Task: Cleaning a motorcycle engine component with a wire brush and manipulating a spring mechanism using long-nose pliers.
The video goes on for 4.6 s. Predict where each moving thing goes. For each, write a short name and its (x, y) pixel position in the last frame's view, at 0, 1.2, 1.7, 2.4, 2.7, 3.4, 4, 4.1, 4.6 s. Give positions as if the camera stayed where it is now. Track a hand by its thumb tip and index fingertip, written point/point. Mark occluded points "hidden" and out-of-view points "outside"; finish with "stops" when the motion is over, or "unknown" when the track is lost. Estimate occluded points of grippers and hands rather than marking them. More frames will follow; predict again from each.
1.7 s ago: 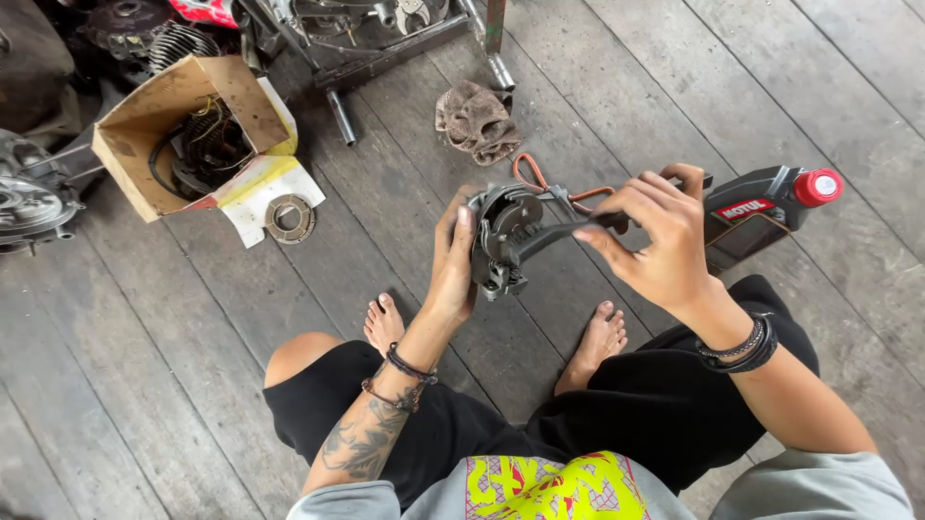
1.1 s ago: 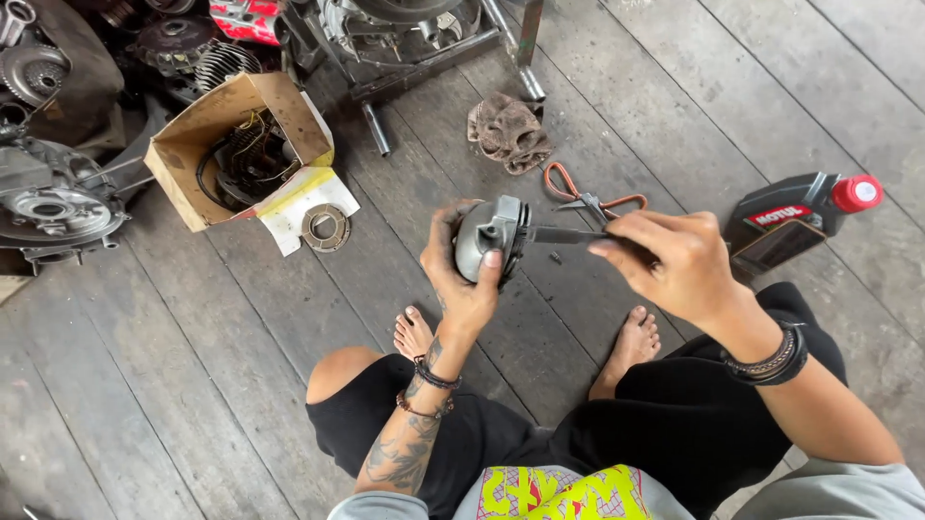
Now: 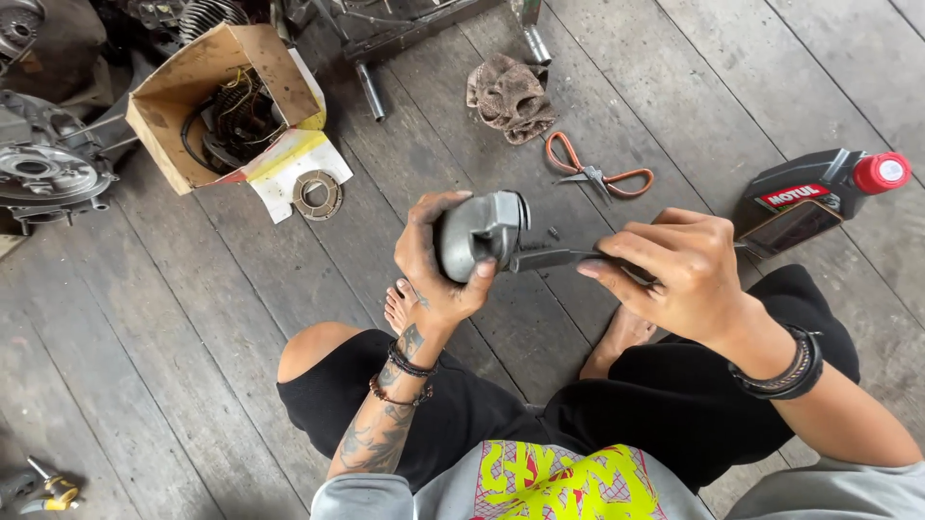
gray metal engine component with spring: (481, 235) (492, 268) (495, 261) (499, 258) (507, 277) (498, 262) (482, 263) (473, 249) (456, 225)
dark-handled wire brush: (607, 260) (637, 169) (616, 182) (651, 196) (678, 220) (691, 181) (702, 160) (653, 176) (609, 182)
left hand: (489, 260)/(461, 203) (491, 303)/(478, 231) (510, 315)/(506, 201) (537, 289)/(516, 207) (544, 298)/(516, 225) (528, 276)/(497, 221) (513, 286)/(483, 220) (489, 271)/(478, 205) (409, 187)/(477, 178)
right hand: (577, 264)/(608, 256) (618, 179)/(617, 173) (602, 190)/(592, 191) (640, 204)/(624, 189) (662, 234)/(649, 205) (647, 195)/(657, 170) (706, 160)/(689, 160) (659, 184)/(630, 177) (634, 201)/(615, 167)

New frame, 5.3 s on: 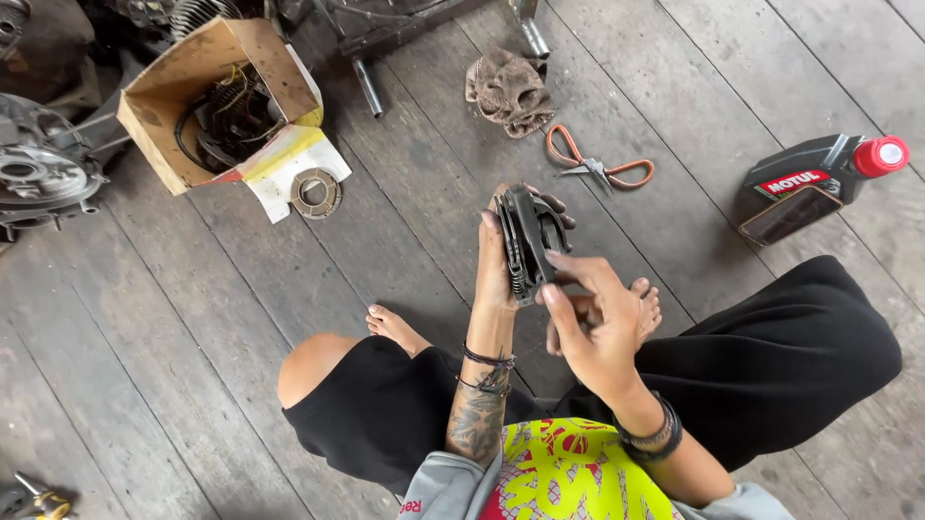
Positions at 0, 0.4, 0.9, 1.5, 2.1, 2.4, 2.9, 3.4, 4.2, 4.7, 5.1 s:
gray metal engine component with spring: (529, 243) (529, 238) (515, 241) (526, 242) (508, 240) (503, 234) (533, 187) (486, 150) (507, 170) (487, 156) (485, 150)
dark-handled wire brush: (549, 274) (531, 267) (529, 294) (535, 266) (556, 278) (663, 222) (651, 198) (605, 207) (603, 238) (605, 221) (607, 174)
left hand: (482, 205)/(531, 189) (488, 207)/(527, 196) (469, 205)/(512, 193) (482, 206)/(514, 198) (462, 203)/(511, 186) (468, 209)/(463, 166) (546, 184)/(546, 129) (462, 103)/(522, 110) (477, 123)/(503, 87) (450, 105)/(463, 71) (439, 91)/(492, 116)
right hand: (550, 292)/(549, 260) (535, 279)/(533, 250) (532, 309)/(524, 286) (539, 281)/(537, 246) (552, 292)/(546, 262) (664, 237)/(645, 213) (660, 214)/(643, 203) (611, 220)/(604, 204) (603, 247)/(595, 229) (604, 235)/(599, 216) (625, 185)/(613, 182)

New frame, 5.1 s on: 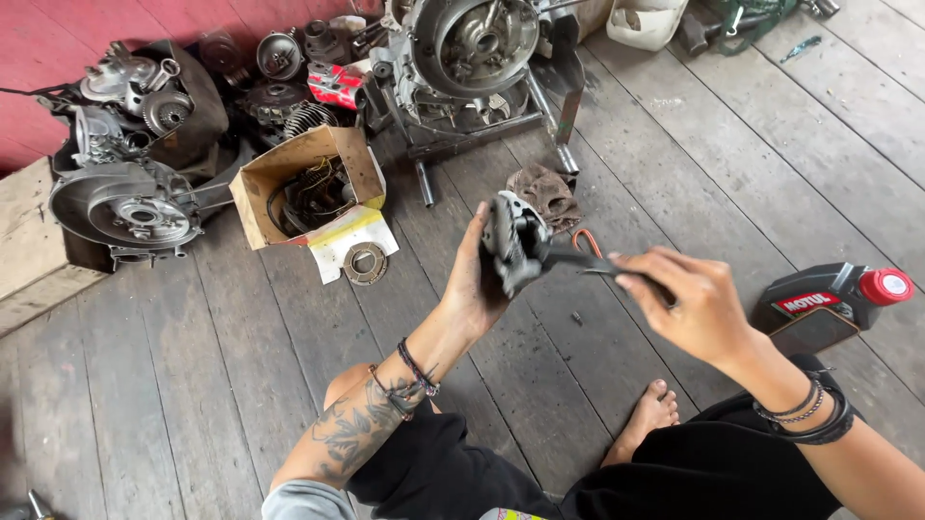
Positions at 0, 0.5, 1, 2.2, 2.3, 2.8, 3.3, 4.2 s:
gray metal engine component with spring: (515, 240) (535, 237) (552, 248) (544, 277) (543, 275) (543, 279) (536, 278) (536, 289)
dark-handled wire brush: (610, 267) (625, 281) (695, 243) (693, 257) (684, 263) (711, 241) (681, 288) (682, 292)
left hand: (484, 194)/(523, 215) (508, 213)/(536, 230) (525, 233)/(548, 234) (564, 296)/(551, 228) (563, 295)/(551, 230) (557, 295)/(537, 233) (544, 280)/(528, 230) (536, 282)/(529, 234)
right hand: (624, 277)/(615, 274) (623, 284)/(630, 280) (697, 259)/(700, 243) (680, 260)/(683, 247) (679, 266)/(676, 254) (706, 247)/(717, 223) (672, 289)/(691, 285) (671, 300)/(690, 291)

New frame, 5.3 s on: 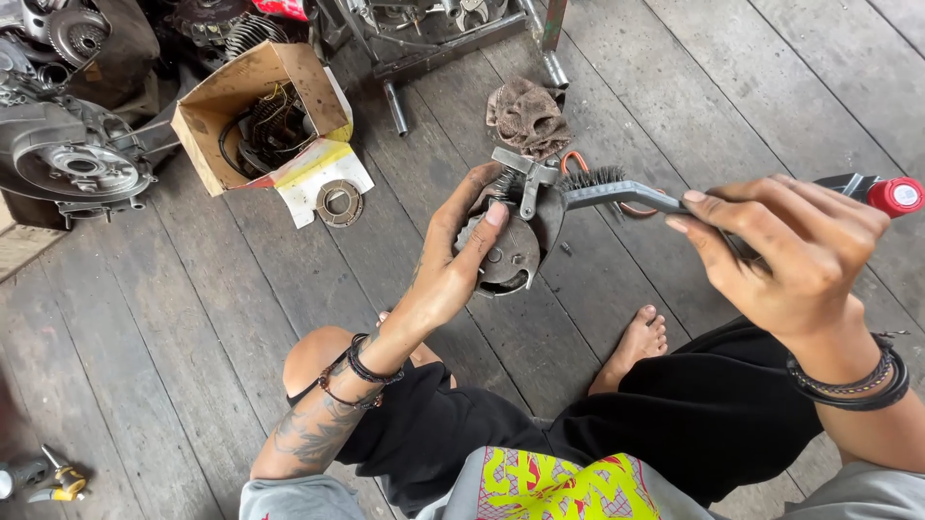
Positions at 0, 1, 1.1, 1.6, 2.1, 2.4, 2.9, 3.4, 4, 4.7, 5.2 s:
gray metal engine component with spring: (512, 224) (517, 222) (518, 221) (518, 219) (509, 207) (502, 190) (485, 178) (479, 178) (487, 179) (483, 176) (477, 174)
dark-handled wire brush: (682, 208) (666, 216) (695, 196) (686, 219) (663, 239) (615, 230) (554, 271) (552, 290) (546, 274) (542, 270) (556, 279)
left hand: (499, 203)/(511, 169) (508, 209)/(507, 171) (509, 207)/(508, 170) (562, 259)/(521, 164) (522, 215)/(492, 154) (480, 214)/(471, 143) (488, 180)/(465, 130) (470, 174)/(453, 132) (496, 197)/(484, 155) (490, 181)/(469, 141) (490, 182)/(458, 136)
right hand: (667, 213)/(694, 201) (656, 221)/(684, 216) (680, 198)/(709, 197) (676, 231)/(705, 214) (656, 246)/(680, 240) (622, 264)/(624, 224) (562, 298)/(567, 296) (558, 310)/(558, 309) (555, 294)/(545, 292) (554, 285)/(536, 278) (557, 304)/(550, 298)

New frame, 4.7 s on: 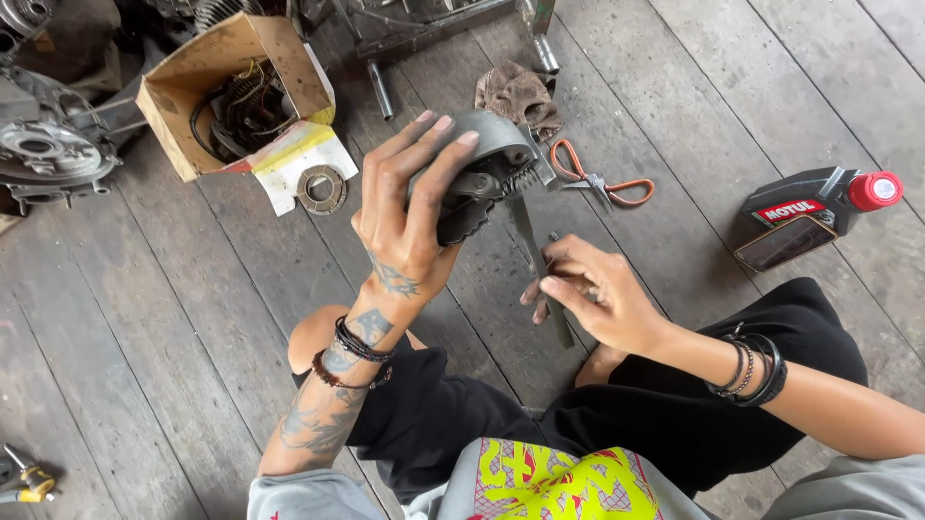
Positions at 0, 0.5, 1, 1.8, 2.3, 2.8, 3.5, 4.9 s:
gray metal engine component with spring: (486, 170) (478, 169) (485, 170) (475, 173) (475, 180) (481, 183) (482, 191) (510, 228)
dark-handled wire brush: (539, 266) (554, 276) (562, 261) (551, 281) (559, 263) (561, 258) (593, 239) (663, 250)
left hand: (493, 176)/(471, 133) (493, 178)/(458, 127) (497, 174)/(470, 130) (488, 177)/(458, 139) (488, 180)/(453, 142) (498, 200)/(459, 129) (510, 217)/(467, 144) (512, 266)/(486, 188)
right hand: (551, 281)/(533, 275) (556, 301)/(548, 295) (567, 283)/(554, 276) (558, 296)/(548, 296) (562, 275)/(552, 270) (565, 271)/(557, 266) (606, 256)/(593, 245) (659, 260)/(664, 252)

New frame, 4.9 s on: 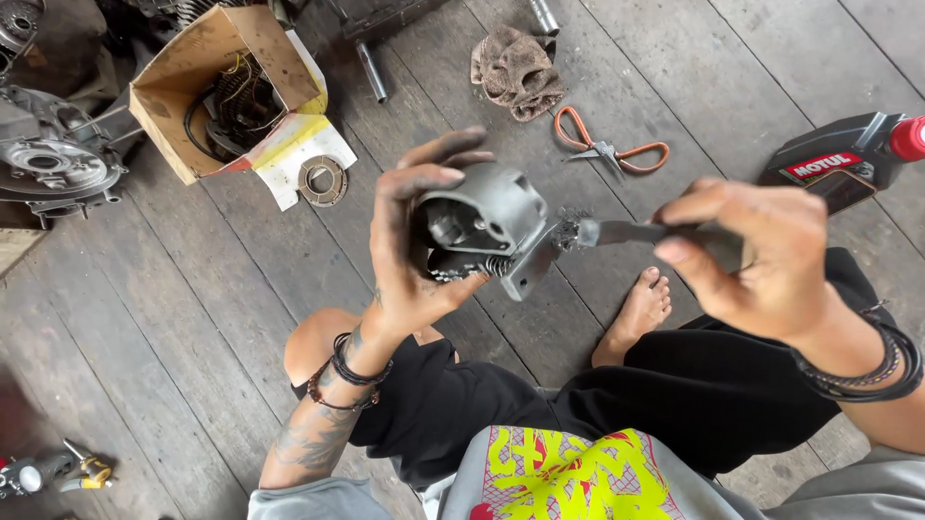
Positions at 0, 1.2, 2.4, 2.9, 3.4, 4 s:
gray metal engine component with spring: (484, 227) (480, 241) (508, 235) (498, 248) (524, 316) (533, 337)
dark-handled wire brush: (665, 233) (650, 251) (625, 237) (586, 257) (606, 280) (638, 275)
left hand: (489, 268)/(456, 184) (471, 227)/(486, 192) (483, 247)/(501, 179) (506, 280)/(530, 209) (538, 352)/(562, 287) (536, 363)/(600, 338)
right hand: (660, 245)/(667, 234) (635, 268)/(664, 242) (559, 238)/(580, 225) (621, 231)/(567, 238) (586, 301)/(579, 285) (612, 321)/(602, 284)

